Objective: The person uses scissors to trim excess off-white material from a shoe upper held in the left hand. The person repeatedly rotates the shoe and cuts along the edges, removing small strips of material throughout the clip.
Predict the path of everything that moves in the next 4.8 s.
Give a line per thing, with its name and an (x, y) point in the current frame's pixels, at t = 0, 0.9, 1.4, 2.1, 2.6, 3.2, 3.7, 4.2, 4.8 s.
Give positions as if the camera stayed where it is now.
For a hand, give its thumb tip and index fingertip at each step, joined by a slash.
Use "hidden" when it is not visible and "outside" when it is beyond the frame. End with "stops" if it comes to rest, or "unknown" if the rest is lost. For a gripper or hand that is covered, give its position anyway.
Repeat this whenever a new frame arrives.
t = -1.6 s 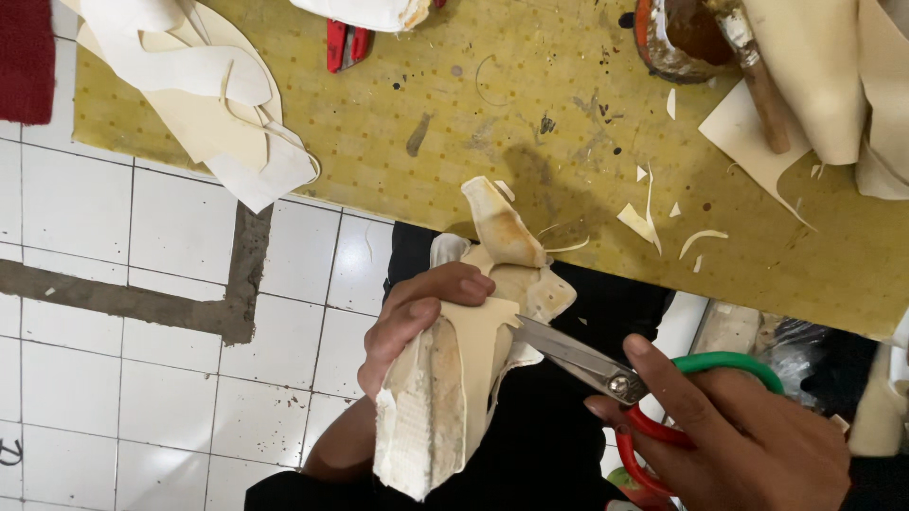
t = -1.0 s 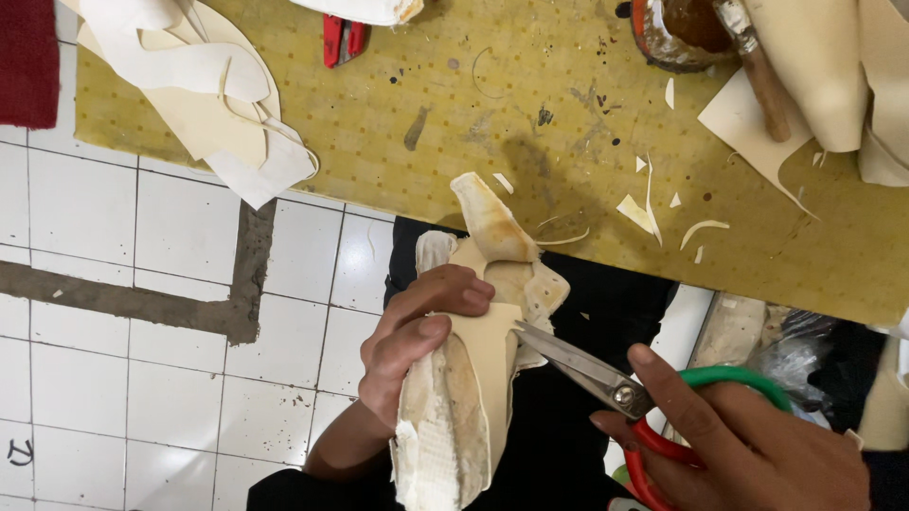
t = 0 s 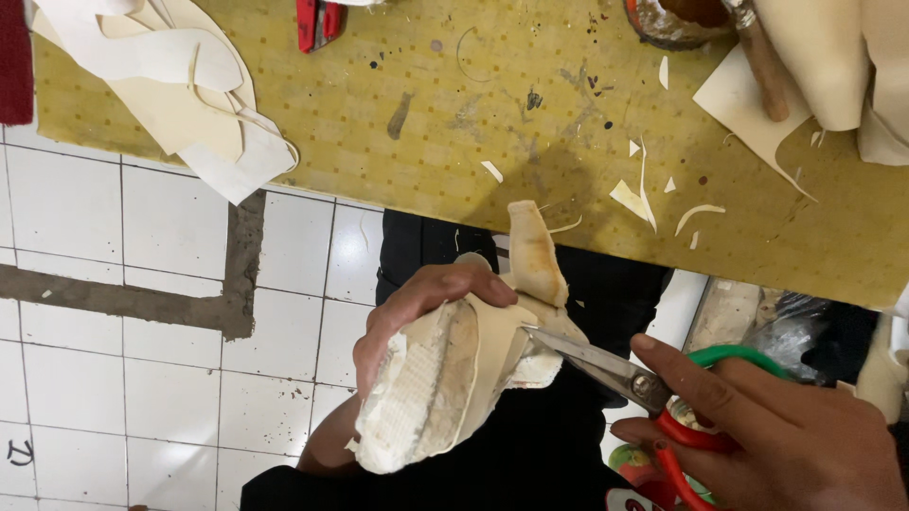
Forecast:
off-white shoe: (469, 355) (486, 355) (493, 351) (507, 351) (520, 361) (532, 368) (538, 368) (542, 368) (545, 373)
left hand: (423, 376)/(464, 290) (523, 385)/(523, 307) (511, 393)/(531, 283) (525, 396)/(547, 282) (536, 411)/(571, 312) (518, 417)/(575, 297) (525, 419)/(579, 299) (528, 412)/(585, 302) (525, 416)/(585, 303)
right hand: (630, 426)/(643, 341) (614, 424)/(644, 352) (612, 421)/(644, 356) (644, 408)/(632, 360) (650, 407)/(643, 360) (667, 420)/(649, 361) (670, 418)/(649, 357) (674, 411)/(649, 354) (656, 392)/(649, 354)

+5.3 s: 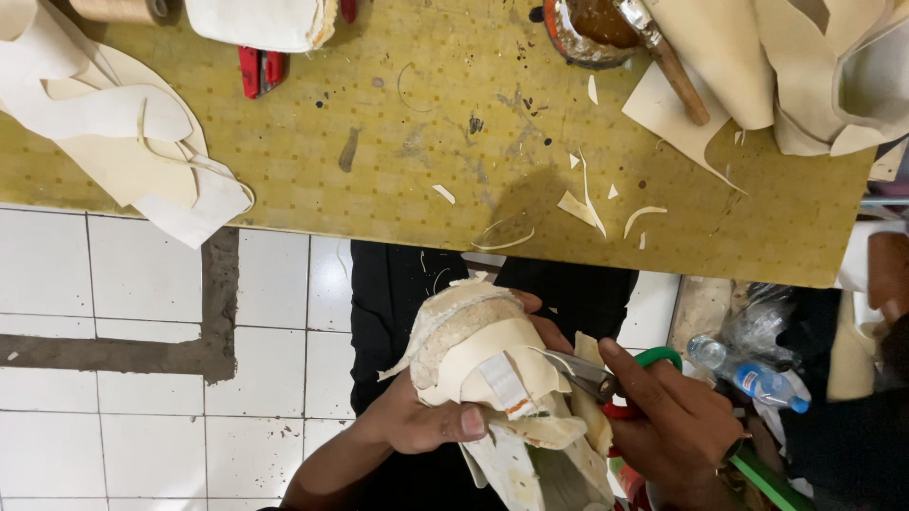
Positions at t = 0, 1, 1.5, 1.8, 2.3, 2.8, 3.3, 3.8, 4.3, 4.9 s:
off-white shoe: (500, 380) (500, 377) (505, 380) (508, 380) (506, 378) (488, 361) (471, 327) (463, 370) (450, 391) (426, 363)
scissors with red and green handles: (605, 385) (607, 380) (609, 381) (611, 380) (613, 377) (683, 343) (623, 357) (672, 417) (619, 326) (571, 385)
left hand: (479, 434)/(538, 314) (481, 429)/(542, 323) (486, 431)/(542, 316) (487, 432)/(545, 317) (494, 431)/(550, 355) (459, 408)/(500, 280) (472, 386)/(433, 257) (493, 437)/(401, 348) (504, 457)/(411, 435) (485, 423)/(367, 367)
right hand: (604, 398)/(612, 351) (606, 390)/(615, 346) (606, 382)/(615, 346) (606, 384)/(621, 349) (608, 401)/(624, 346) (629, 371)/(654, 331) (569, 363)/(614, 337) (596, 418)/(627, 391) (511, 384)/(550, 341) (577, 383)/(586, 345)

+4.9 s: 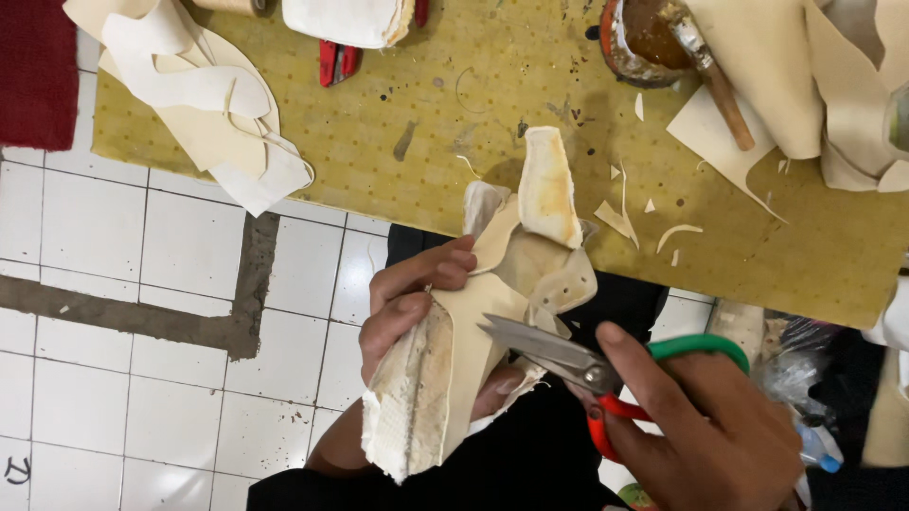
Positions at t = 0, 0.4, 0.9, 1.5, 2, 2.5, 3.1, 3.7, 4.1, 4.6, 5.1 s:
off-white shoe: (469, 319) (474, 313) (470, 309) (464, 308) (467, 313) (465, 311) (465, 321) (480, 331) (484, 337) (489, 345) (497, 353)
scissors with red and green handles: (595, 373) (620, 386) (605, 376) (599, 370) (607, 380) (606, 379) (608, 379) (619, 386) (625, 389) (638, 395) (646, 398)
left hand: (514, 385)/(420, 309) (524, 377)/(423, 313) (520, 380)/(420, 313) (520, 380)/(414, 306) (518, 377)/(421, 308) (518, 377)/(418, 312) (509, 399)/(423, 317) (522, 407)/(447, 326) (522, 411)/(456, 329) (524, 428)/(466, 324) (528, 435)/(485, 322)
right hand: (601, 374)/(614, 336) (636, 391)/(640, 356) (622, 384)/(624, 348) (598, 375)/(615, 336) (618, 373)/(629, 345) (621, 378)/(630, 347) (610, 368)/(627, 346) (624, 373)/(636, 354) (631, 380)/(643, 356) (669, 386)/(656, 359) (682, 398)/(664, 364)

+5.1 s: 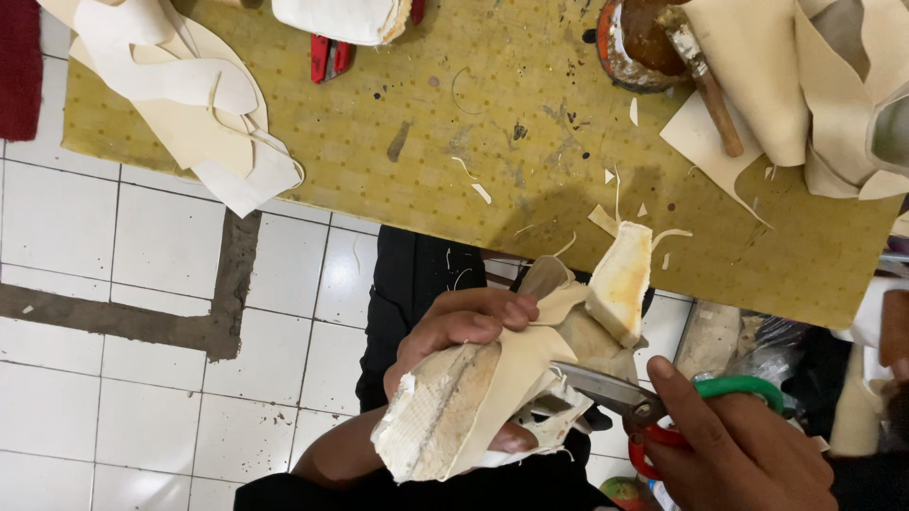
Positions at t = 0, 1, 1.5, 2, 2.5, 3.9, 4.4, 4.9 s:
off-white shoe: (506, 369) (520, 392) (523, 389) (532, 389) stops
scissors with red and green handles: (643, 407) (659, 424) (656, 421) (659, 421) (658, 421) (666, 420) stops
left hand: (537, 452)/(494, 338) (523, 460)/(520, 345) (511, 453)/(530, 344) (520, 452)/(541, 345) (521, 447)/(548, 341) (527, 450)/(546, 342) (529, 461)/(559, 343) (518, 453)/(567, 343)
right hand: (678, 406)/(662, 374) (699, 420)/(682, 384) (698, 417)/(675, 379) (696, 407)/(673, 383) (704, 414)/(675, 384) (712, 417)/(686, 382) (714, 408)/(688, 382) (692, 407)/(690, 384)

